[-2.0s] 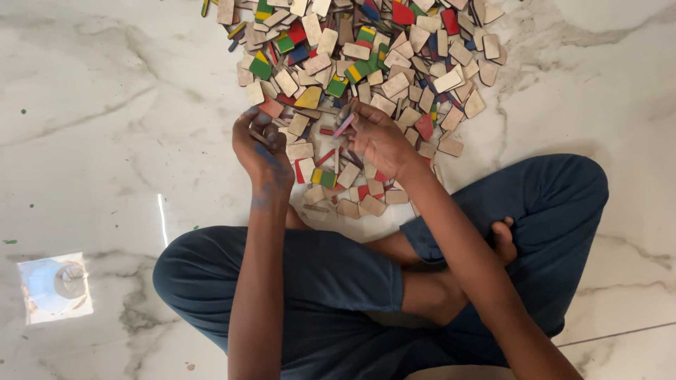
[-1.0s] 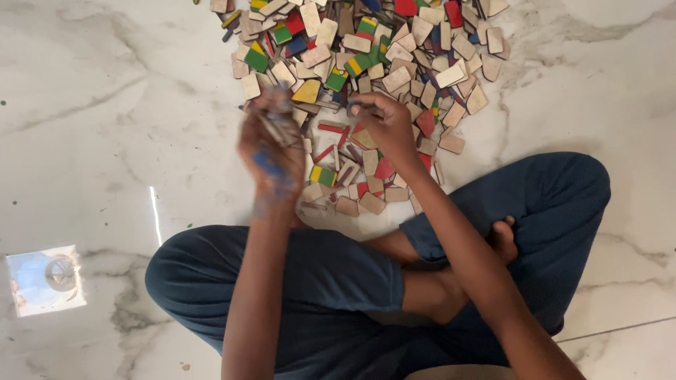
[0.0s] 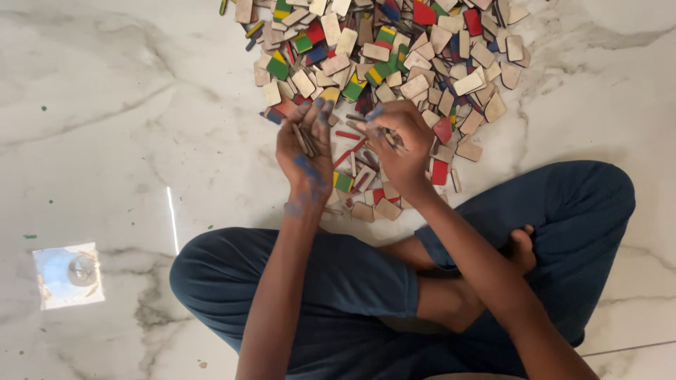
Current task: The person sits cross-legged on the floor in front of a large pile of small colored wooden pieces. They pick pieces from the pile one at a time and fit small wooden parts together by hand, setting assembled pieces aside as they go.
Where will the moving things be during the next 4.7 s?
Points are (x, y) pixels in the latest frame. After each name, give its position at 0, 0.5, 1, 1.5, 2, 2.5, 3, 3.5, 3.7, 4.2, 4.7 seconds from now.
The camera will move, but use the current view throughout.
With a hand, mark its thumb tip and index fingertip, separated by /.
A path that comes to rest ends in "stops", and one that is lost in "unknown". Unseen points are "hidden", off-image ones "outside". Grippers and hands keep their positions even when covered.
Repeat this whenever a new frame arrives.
bunch of thin wooden sticks: (305, 139) (282, 127) (251, 114) (265, 115) (281, 110) (299, 123) (307, 125) (305, 132) (308, 131) (328, 138) (339, 133)
green tile with yellow stripe: (354, 89) (354, 89) (361, 125) (362, 130) (362, 136) (363, 142) stops
left hand: (287, 117)/(306, 104) (257, 108)/(275, 98) (225, 99)/(243, 93) (247, 90)/(263, 90) (220, 100)/(265, 50) (275, 104)/(302, 83) (304, 122)/(303, 63) (294, 124)/(300, 80) (296, 116)/(306, 84) (301, 112)/(333, 92) (312, 114)/(351, 88)
right hand: (367, 125)/(375, 120) (370, 106)/(375, 90) (379, 117)/(375, 99) (367, 136)/(366, 125) (351, 141)/(352, 128) (385, 91)/(386, 84) (370, 117)/(371, 101) (380, 123)/(381, 98) (372, 113)/(375, 93) (381, 99)/(375, 86) (336, 147)/(347, 127)

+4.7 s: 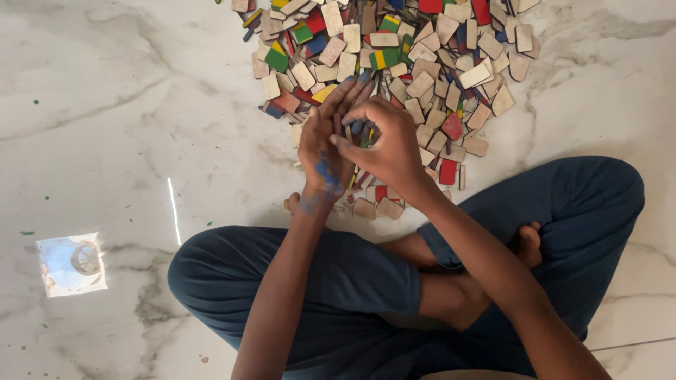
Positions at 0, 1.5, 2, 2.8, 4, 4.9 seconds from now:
bunch of thin wooden sticks: (341, 127) (328, 127) (310, 134) (307, 127) (313, 129) (341, 131)
left hand: (314, 106)/(353, 80) (308, 104)/(330, 86) (290, 105)/(297, 111) (288, 104)/(300, 100) (297, 98)/(306, 114) (319, 106)/(345, 105)
right hand: (338, 141)/(349, 121) (363, 109)/(361, 97) (387, 108)/(382, 90) (380, 92)/(377, 81) (373, 124)/(377, 114) (390, 112)/(381, 102)

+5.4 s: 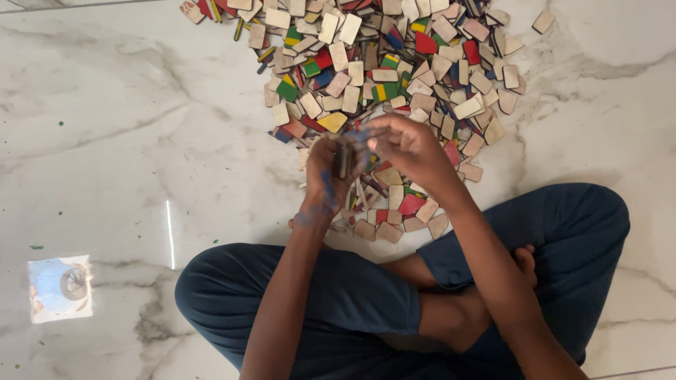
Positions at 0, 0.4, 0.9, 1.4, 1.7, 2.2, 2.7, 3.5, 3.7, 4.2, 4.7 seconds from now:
bunch of thin wooden sticks: (343, 160) (319, 149) (319, 154) (316, 154) (315, 149) (313, 148) (317, 149) (321, 153) (315, 148) (313, 143) (314, 143)
left hand: (328, 138)/(350, 140) (311, 130)/(311, 134) (312, 131)/(311, 138) (309, 135)/(311, 141) (301, 131)/(306, 135) (303, 128)/(307, 134) (308, 130)/(316, 130) (314, 135)/(321, 137) (304, 129)/(317, 130) stops
right hand: (373, 146)/(365, 129) (387, 153)/(387, 132) (390, 152)/(396, 131) (393, 144)/(391, 129) (392, 141)/(384, 126) (391, 140)/(383, 125) (383, 120)/(377, 117) (373, 141)/(357, 122) (384, 134)/(373, 116) (385, 118)/(377, 117) (418, 106)/(376, 96)

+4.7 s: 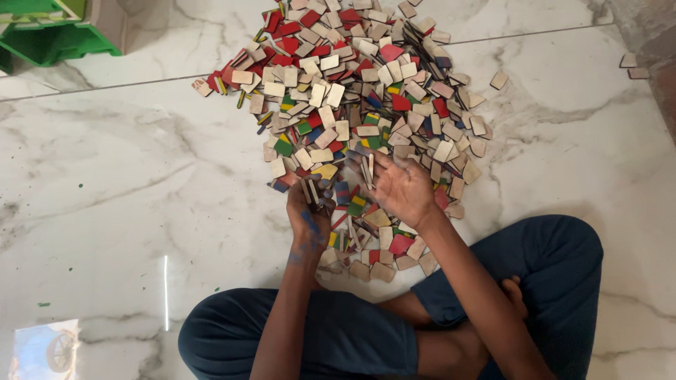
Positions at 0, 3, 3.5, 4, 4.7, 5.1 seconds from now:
bunch of thin wooden sticks: (311, 192) outside hidden hidden hidden hidden
green tile with yellow stripe: (357, 205) (357, 205) (357, 205) (339, 195) hidden hidden
red five-sided wooden tile: (400, 245) (400, 245) (400, 245) (369, 216) (393, 180) (393, 180)
right hand: (398, 157)/(361, 150) outside (544, 247)/(549, 229) (377, 222)/(395, 177) (401, 231)/(406, 204) (388, 257)/(409, 224)

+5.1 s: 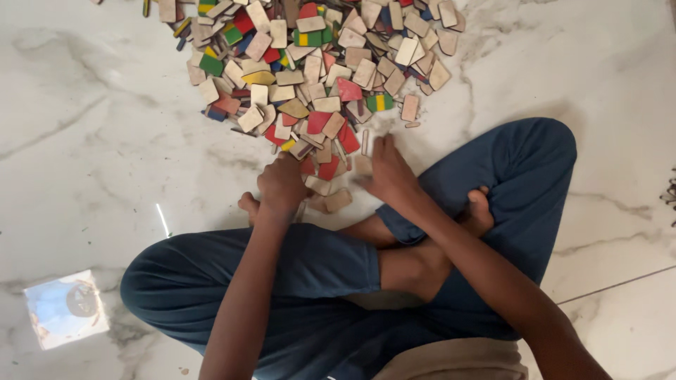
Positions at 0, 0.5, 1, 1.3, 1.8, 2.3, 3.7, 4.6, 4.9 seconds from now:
small bunch of thin wooden sticks: hidden hidden (340, 136) (331, 141) (266, 123) hidden (261, 133) (311, 131) (270, 130)
left hand: (314, 193)/(290, 168) (287, 129)/(271, 129) (314, 142)/(321, 131) (325, 143)/(329, 135) (273, 123)/(273, 121) (257, 123)/(256, 119) (258, 119)/(259, 116) (318, 136)/(317, 127) (254, 114)/(268, 117)
right hand: (356, 179)/(375, 141) (353, 140)/(362, 131) (349, 135)/(338, 134) (344, 142)/(342, 142) (355, 154)/(360, 134) (375, 116)/(380, 97) (343, 148)/(335, 133) (328, 138)/(325, 128) (325, 151)/(320, 133)

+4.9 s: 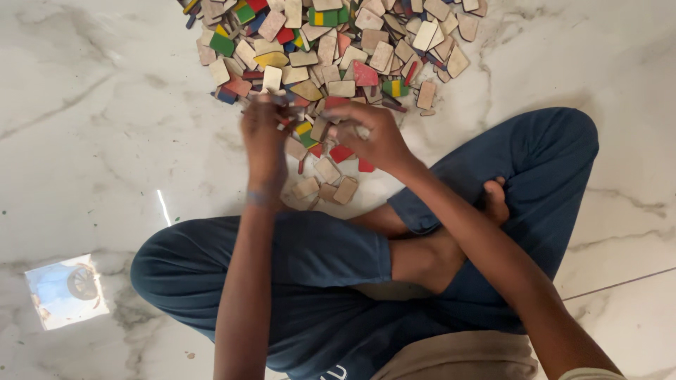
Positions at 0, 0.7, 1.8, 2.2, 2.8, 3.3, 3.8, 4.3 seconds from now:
small bunch of thin wooden sticks: (280, 114) (242, 115) (255, 118) (281, 126) (316, 133) (311, 125) (312, 123) (305, 130)
left hand: (264, 97)/(279, 101) (221, 96)/(235, 103) (233, 99)/(247, 105) (270, 102)/(281, 107) (331, 134)/(334, 127) (300, 123)/(317, 111) (316, 125)/(315, 113) (301, 133)/(297, 143)
right hand: (336, 138)/(331, 119) (343, 153)/(335, 142) (327, 139)/(326, 133) (332, 146)/(335, 141) (352, 115)/(355, 107) (351, 107)/(355, 89) (334, 129)/(341, 119) (328, 149)/(330, 132)

